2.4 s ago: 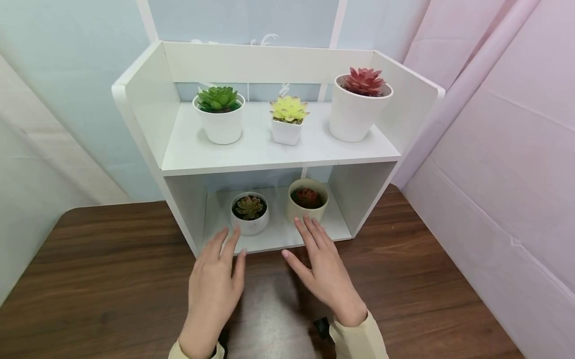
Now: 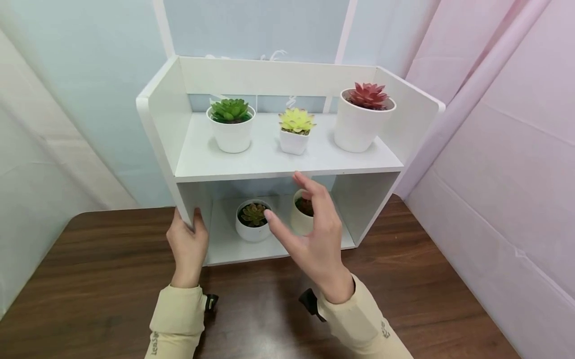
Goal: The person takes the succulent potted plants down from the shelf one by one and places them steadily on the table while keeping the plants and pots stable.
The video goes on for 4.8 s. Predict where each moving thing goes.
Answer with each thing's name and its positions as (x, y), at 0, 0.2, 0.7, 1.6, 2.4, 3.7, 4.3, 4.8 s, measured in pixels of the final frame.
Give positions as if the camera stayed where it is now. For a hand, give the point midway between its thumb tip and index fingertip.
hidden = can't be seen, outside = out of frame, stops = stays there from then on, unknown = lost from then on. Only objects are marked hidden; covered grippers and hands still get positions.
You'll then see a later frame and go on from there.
right hand: (285, 194) (277, 188) (261, 169) (245, 137) (240, 122) (233, 117) stops

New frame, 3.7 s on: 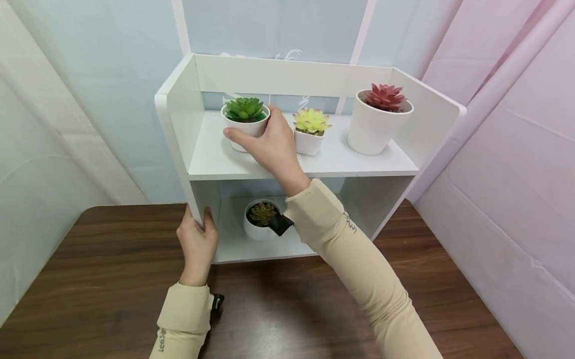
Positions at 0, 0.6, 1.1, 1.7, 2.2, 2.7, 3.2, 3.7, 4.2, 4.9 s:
green succulent in round white pot: (245, 122) (246, 122) (249, 123) (250, 125) (252, 132) (255, 147) (254, 166) (249, 185) (246, 198) (246, 218)
right hand: (247, 116) (246, 118) (249, 119) (249, 120) (252, 127) (252, 145) (253, 166) (249, 188) (244, 202) (246, 223)

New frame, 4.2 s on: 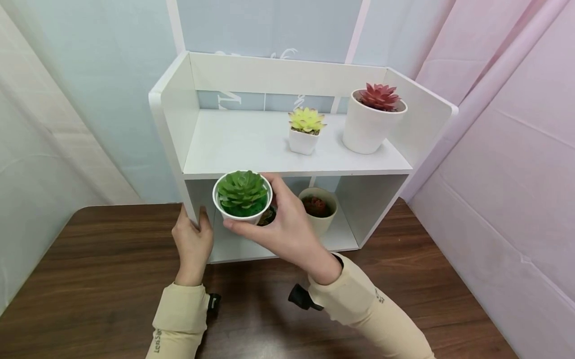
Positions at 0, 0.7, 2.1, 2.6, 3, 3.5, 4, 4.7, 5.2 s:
green succulent in round white pot: (243, 197) (242, 217) (247, 239) (251, 246) (254, 250) (254, 254) (253, 259) (251, 264) (251, 267)
right hand: (240, 201) (242, 222) (247, 243) (250, 250) (253, 253) (254, 258) (253, 263) (252, 269) (251, 271)

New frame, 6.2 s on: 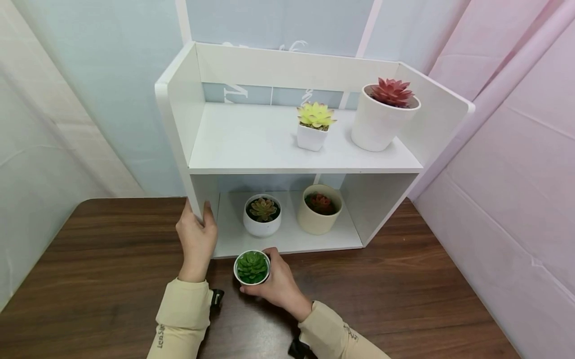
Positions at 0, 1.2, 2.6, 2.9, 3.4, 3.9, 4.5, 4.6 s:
right hand: (253, 273) (254, 269) (263, 251) (263, 250) (268, 242) (275, 235) (286, 224) (288, 223)

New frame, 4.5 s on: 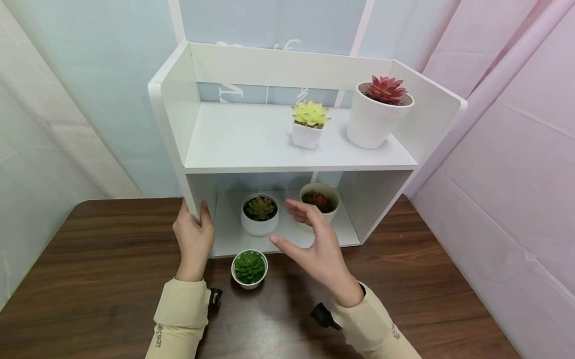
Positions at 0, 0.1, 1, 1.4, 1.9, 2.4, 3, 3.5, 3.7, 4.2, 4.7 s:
right hand: (282, 222) (285, 221) (305, 204) (313, 192) (320, 179) (332, 161) (341, 144) (337, 132) (336, 129) (330, 125) (322, 123)

